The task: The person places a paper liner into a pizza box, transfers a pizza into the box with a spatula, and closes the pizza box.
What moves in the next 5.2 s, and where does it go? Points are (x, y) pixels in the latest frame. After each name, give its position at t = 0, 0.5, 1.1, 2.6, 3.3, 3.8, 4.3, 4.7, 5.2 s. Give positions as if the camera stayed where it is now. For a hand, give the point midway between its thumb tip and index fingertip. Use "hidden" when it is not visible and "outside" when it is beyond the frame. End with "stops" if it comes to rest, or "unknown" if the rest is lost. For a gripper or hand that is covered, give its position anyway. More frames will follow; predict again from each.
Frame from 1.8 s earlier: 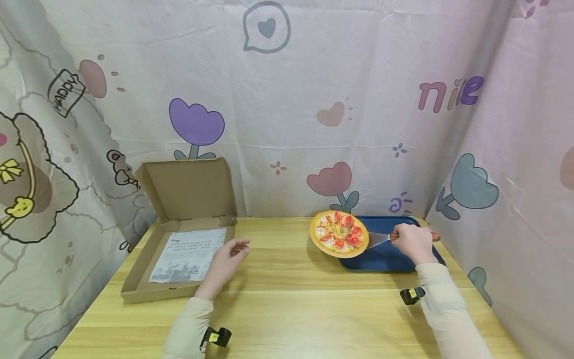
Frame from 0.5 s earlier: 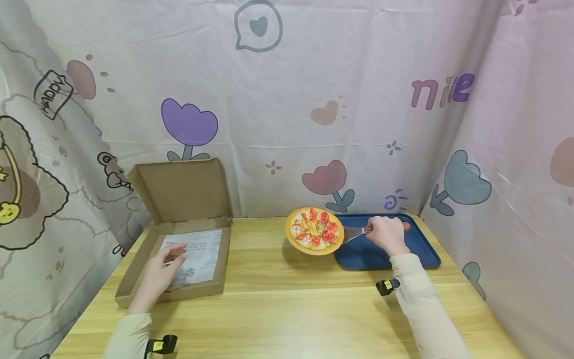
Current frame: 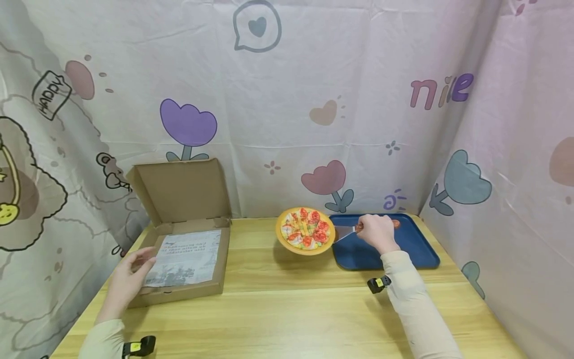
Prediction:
round pizza: (305, 230) (300, 230) (291, 231) (262, 234) (252, 235) (243, 236) (232, 239) (225, 241) (214, 244)
metal spatula with wooden handle: (350, 230) (344, 229) (335, 229) (307, 226) (296, 226) (287, 228) (278, 230) (270, 231) (259, 234)
left hand: (144, 256) (115, 267) (105, 276) stops
right hand: (356, 234) (352, 233) (343, 233) (318, 227) (306, 228) (296, 229) (285, 231) (278, 232) (267, 234)

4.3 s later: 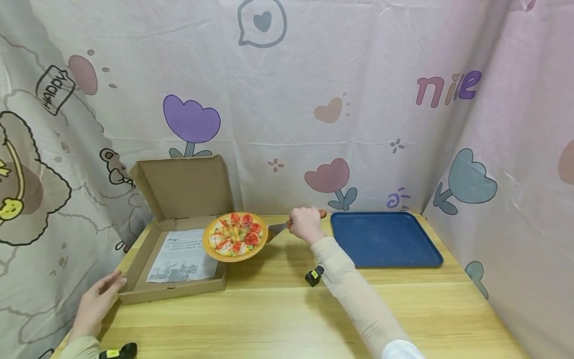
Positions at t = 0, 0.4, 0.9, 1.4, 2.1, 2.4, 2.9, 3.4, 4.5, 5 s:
round pizza: (235, 236) (228, 238) (217, 241) (209, 241) (197, 239) (191, 238) (185, 238) (183, 245) (184, 251) (185, 251)
metal spatula with wooden handle: (281, 227) (273, 229) (262, 231) (254, 232) (241, 231) (235, 230) (226, 226) (223, 233) (221, 243) (221, 243)
right hand: (288, 228) (281, 229) (269, 231) (259, 232) (244, 231) (240, 230) (232, 233) (225, 238) (222, 242) (221, 241)

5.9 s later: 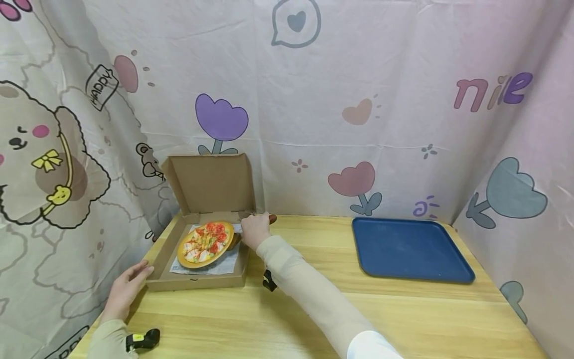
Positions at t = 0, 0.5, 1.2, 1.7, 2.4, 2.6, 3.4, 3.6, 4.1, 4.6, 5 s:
metal spatula with wooden handle: (239, 236) (241, 234) (247, 235) (250, 236) (248, 235) (248, 235) (255, 232) (256, 232) (256, 232) (260, 228) (265, 229)
right hand: (238, 235) (243, 231) (253, 225) (259, 224) (256, 225) (256, 224) (263, 217) (264, 216) (264, 216) (270, 213) (277, 220)

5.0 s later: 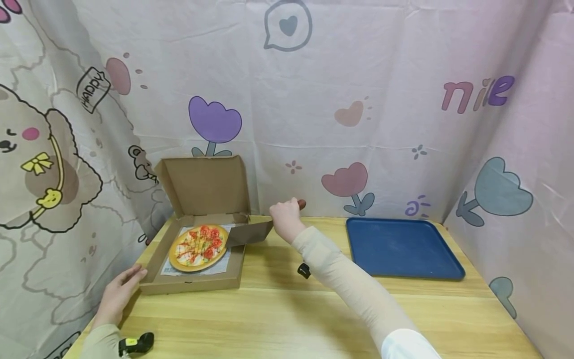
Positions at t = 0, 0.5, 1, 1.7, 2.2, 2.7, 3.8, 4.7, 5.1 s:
metal spatula with wooden handle: (260, 230) (270, 233) (275, 237) (292, 240) (308, 242) (325, 243) (360, 237) (383, 240) (390, 242)
right hand: (272, 221) (282, 229) (290, 238) (305, 242) (322, 246) (339, 245) (372, 243) (397, 247) (404, 251)

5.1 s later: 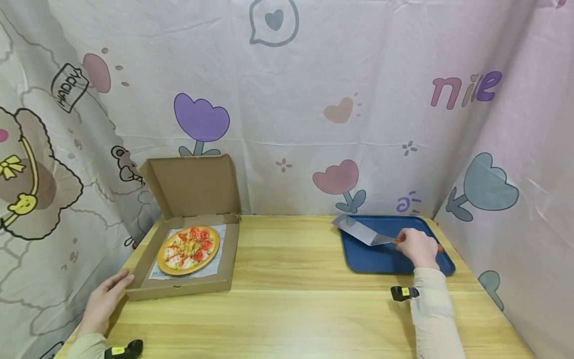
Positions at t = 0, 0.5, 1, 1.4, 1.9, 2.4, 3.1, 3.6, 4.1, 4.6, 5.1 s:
metal spatula with wooden handle: (382, 239) (392, 241) (396, 246) stops
right hand: (396, 247) (407, 250) (411, 255) (414, 255) (415, 252) (414, 251) (407, 223) (393, 207) (353, 207) (306, 214) (263, 232)

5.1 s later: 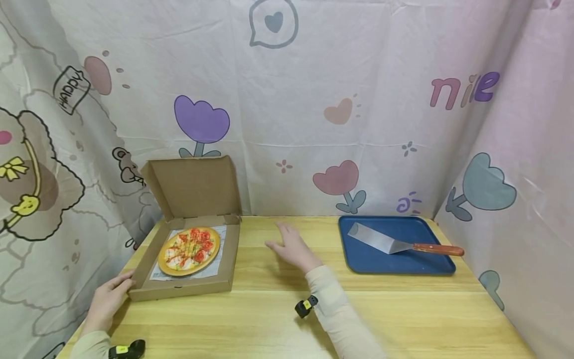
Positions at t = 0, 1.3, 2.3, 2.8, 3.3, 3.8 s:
round pizza: (189, 251) (189, 251) (207, 251) (220, 251) (239, 251) (257, 250)
cardboard pizza box: (190, 227) (191, 227) (207, 227) (221, 227) (241, 227) (259, 226)
printed paper liner: (200, 274) (200, 274) (219, 274) (235, 274) (252, 275) (270, 275)
left hand: (125, 275) (127, 275) (148, 275) (165, 272) (186, 270) (206, 270)
right hand: (264, 232) (225, 261) (245, 260) (261, 261) (281, 261) (299, 263)

